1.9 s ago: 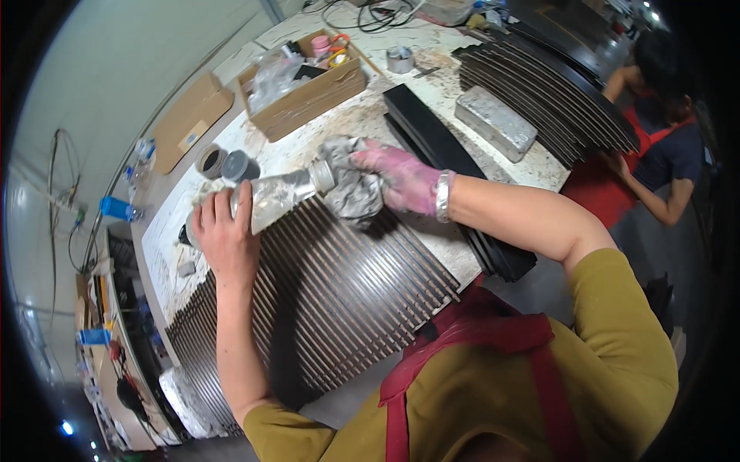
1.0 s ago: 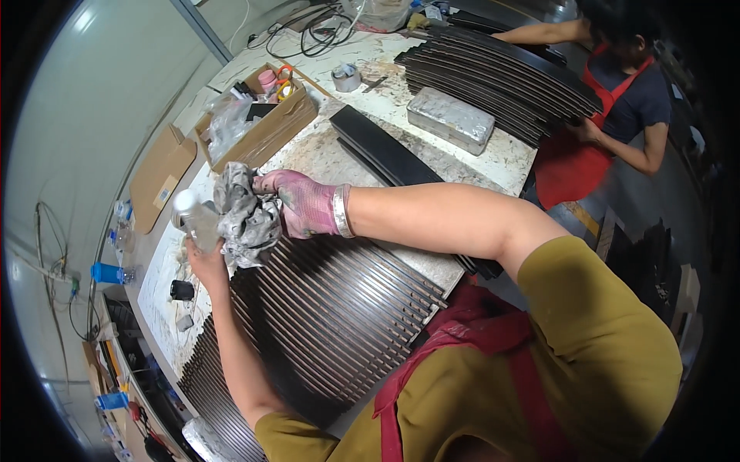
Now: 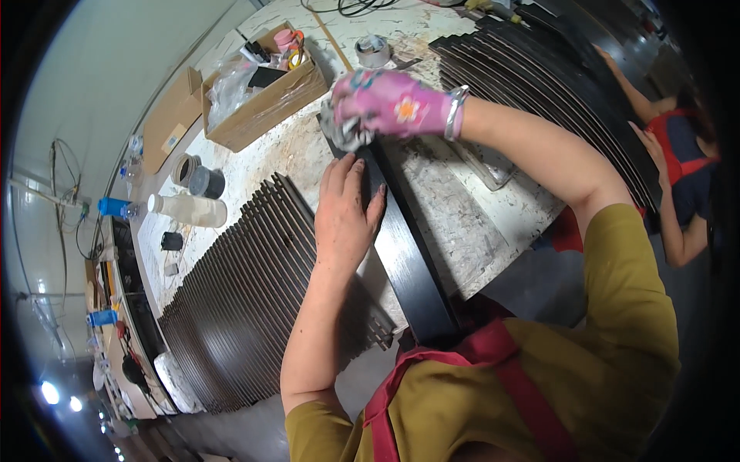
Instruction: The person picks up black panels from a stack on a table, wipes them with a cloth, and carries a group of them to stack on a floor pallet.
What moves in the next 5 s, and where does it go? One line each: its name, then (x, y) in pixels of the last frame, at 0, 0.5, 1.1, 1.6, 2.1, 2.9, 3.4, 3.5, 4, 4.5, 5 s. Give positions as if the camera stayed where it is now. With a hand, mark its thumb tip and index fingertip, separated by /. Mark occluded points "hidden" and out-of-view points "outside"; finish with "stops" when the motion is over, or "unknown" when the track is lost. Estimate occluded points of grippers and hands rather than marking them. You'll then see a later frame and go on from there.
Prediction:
gray wiping cloth: (345, 127) (375, 48) (331, 111) (360, 208) (379, 274) (415, 324) (412, 274) (396, 192) (411, 164) (297, 247) (252, 61)
small stack of black panels: (399, 237) (400, 226) (402, 231) (400, 251) (379, 192) (392, 240) (407, 248) stops
long black panel: hidden hidden hidden hidden hidden hidden hidden (341, 256) (322, 258) (302, 285) (266, 301)
left hand: (378, 188)/(360, 162) (378, 190)/(361, 162) (379, 188)/(362, 158) (412, 266)/(358, 239) (401, 274)/(369, 259) (446, 326)/(397, 296) (413, 327)/(375, 296) (366, 289)/(329, 280) (315, 272)/(309, 273) (322, 318)/(293, 267) (301, 389)/(313, 308)
right hand: (364, 120)/(338, 116) (343, 82)/(331, 77) (327, 108)/(322, 100) (357, 197)/(344, 191) (378, 265)/(376, 267) (427, 312)/(413, 314) (407, 267)/(384, 267) (381, 176)/(363, 188) (398, 153)/(378, 140) (338, 243)/(299, 226) (248, 32)/(234, 19)

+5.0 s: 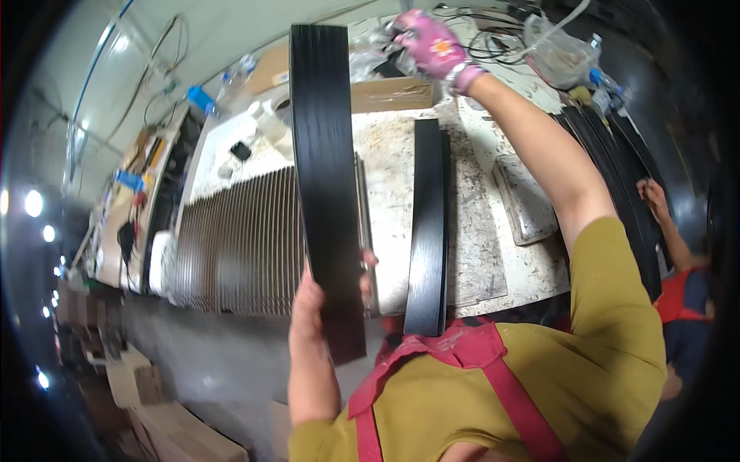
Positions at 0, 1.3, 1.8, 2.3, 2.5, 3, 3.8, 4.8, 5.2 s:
gray wiping cloth: (393, 52) (392, 159) (381, 43) (460, 99) (481, 158) (479, 233) (444, 158) (352, 80) (332, 317)
small stack of black panels: (430, 225) (430, 225) (430, 225) (430, 225) (430, 225) (451, 232) stops
long black panel: (328, 196) (296, 175) (345, 185) (415, 219) (425, 227) (432, 228) (426, 192) stops
long black panel: hidden hidden hidden hidden hidden hidden (351, 230) (313, 218) (294, 194)
left hand: (306, 273)/(346, 233) (311, 195)/(288, 172) (351, 225)/(320, 185) (395, 214)/(387, 197) (413, 220)/(396, 202) (433, 167)/(426, 162) (346, 226)/(340, 229) (276, 196)/(329, 187) (253, 164)/(291, 154)
right hand: (400, 31)/(395, 16) (406, 157)/(396, 141) (397, 31)/(385, 20) (457, 82)/(458, 68) (475, 155)/(470, 146) (458, 215)/(465, 215) (438, 135)/(439, 117) (347, 68)/(335, 54) (358, 311)/(344, 308)

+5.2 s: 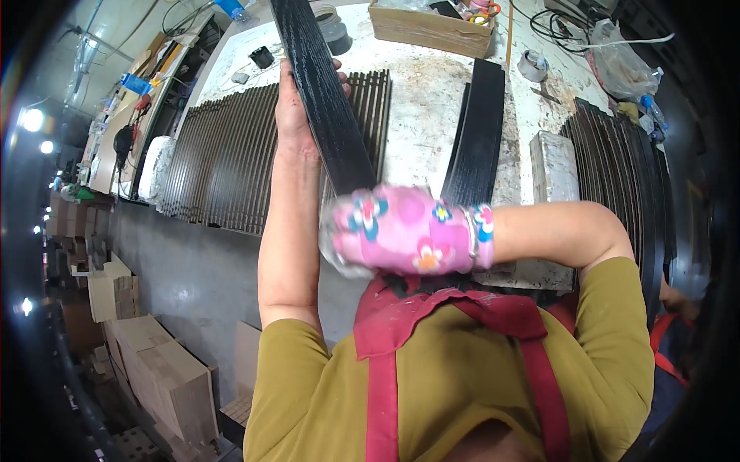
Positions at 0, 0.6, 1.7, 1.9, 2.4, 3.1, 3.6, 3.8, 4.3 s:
gray wiping cloth: (340, 252) (350, 205) (387, 213) (401, 221) (359, 225) (536, 154) (522, 168) (490, 107) (512, 54)
long black panel: (324, 104) (273, 99) (244, 102) (254, 91) (255, 60) (495, 145) (498, 160) (489, 155) (490, 160)
left hand: (283, 62)/(331, 60) (215, 53)/(272, 35) (188, 73)/(229, 41) (200, 64)/(255, 32) (225, 77)/(281, 55) (462, 117)/(451, 99) (472, 153)/(442, 116) (465, 178)/(434, 144) (467, 183)/(450, 150)
right hand: (372, 251)/(357, 244) (384, 212)/(349, 194) (389, 200)/(380, 180) (349, 179)/(373, 179) (370, 211)/(353, 200) (532, 123)/(528, 120) (516, 130)/(514, 126) (493, 127)/(491, 106) (507, 36)/(508, 30)

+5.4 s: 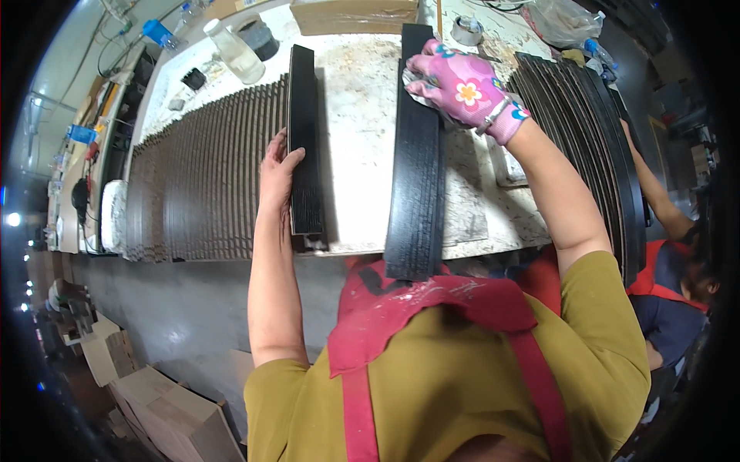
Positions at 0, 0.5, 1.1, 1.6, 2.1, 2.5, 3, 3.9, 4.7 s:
gray wiping cloth: (421, 90) (384, 72) (297, 196) (377, 84) outside (479, 89) (488, 174) hidden (488, 175)
small stack of black panels: (414, 167) (414, 167) hidden hidden hidden hidden (414, 201) (428, 198) hidden
long black panel: (304, 139) (311, 101) (298, 89) (285, 88) (337, 95) (407, 127) (426, 145) (432, 140) (413, 142)
left hand: (299, 150)/(287, 127) (280, 115)/(329, 103) (282, 84)/(316, 64) (285, 85)/(282, 59) (330, 152)/(316, 92) (403, 111)/(392, 91) (432, 125)/(404, 110) (407, 96)/(430, 114) (385, 130)/(374, 112)
right hand: (413, 88)/(420, 73) (396, 78)/(387, 57) (333, 167)/(304, 146) (373, 68)/(369, 46) outside (460, 51)/(479, 61) (458, 146)/(461, 140) (432, 143)/(429, 134) (479, 131)/(487, 144)

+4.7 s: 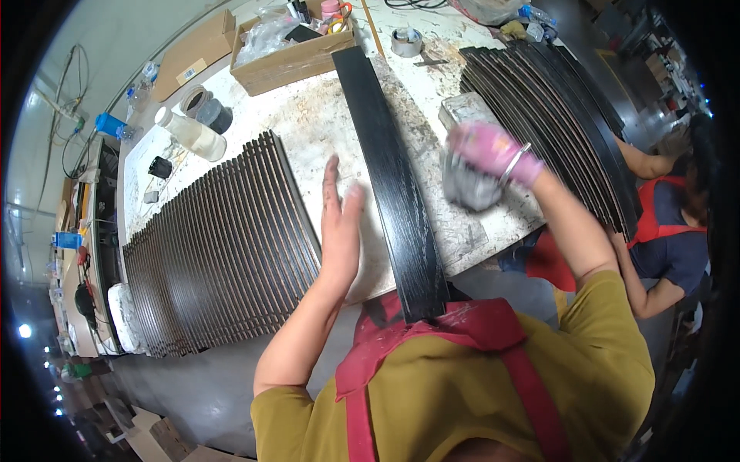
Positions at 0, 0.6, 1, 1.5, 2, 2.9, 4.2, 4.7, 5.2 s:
gray wiping cloth: (468, 182) (357, 134) (374, 149) (451, 95) (445, 128) (432, 175) (431, 165) (419, 71) (364, 96)
long black panel: hidden hidden hidden hidden (290, 207) (276, 158) (394, 177) (401, 179) (401, 179)
left hand: (358, 183)/(340, 163) (408, 242)/(425, 223) (414, 242)/(427, 221) (312, 212)/(273, 188) (273, 192)/(260, 176) (233, 97)/(228, 76) (355, 116)/(329, 97) (371, 66)/(375, 52) (370, 65)/(376, 57)
right hand: (447, 145)/(458, 153) (369, 130)/(352, 115) (383, 157)/(376, 139) (447, 70)/(437, 54) (446, 101)/(436, 90) (294, 115)/(288, 65) (423, 157)/(418, 154) (420, 94)/(418, 65) (384, 108)/(375, 88)

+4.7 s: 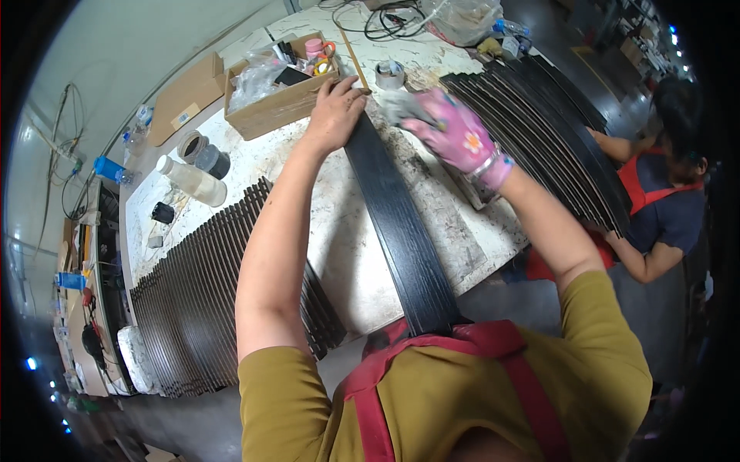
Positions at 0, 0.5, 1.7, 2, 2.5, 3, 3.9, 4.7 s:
clear plastic bottle with white cap: (193, 182) (193, 182) (193, 182) (193, 182) (197, 178) (193, 164) (203, 176) (223, 161)
gray wiping cloth: (402, 110) (356, 138) (269, 139) (201, 212) (237, 226) (268, 153) (288, 177) (458, 122)
left hand: (358, 106)/(361, 92) (358, 105)/(362, 97) (190, 156)/(202, 143) (181, 202)/(192, 181) (202, 186)/(179, 189) (211, 183)/(184, 171) (179, 190)/(189, 154) (230, 163)/(201, 155)
right hand: (405, 131)/(401, 103) (374, 147)/(364, 130) (245, 84)/(240, 94) (213, 182)/(225, 191) (239, 208)/(242, 212) (276, 135)/(276, 133) (301, 149)/(288, 148) (482, 94)/(467, 77)

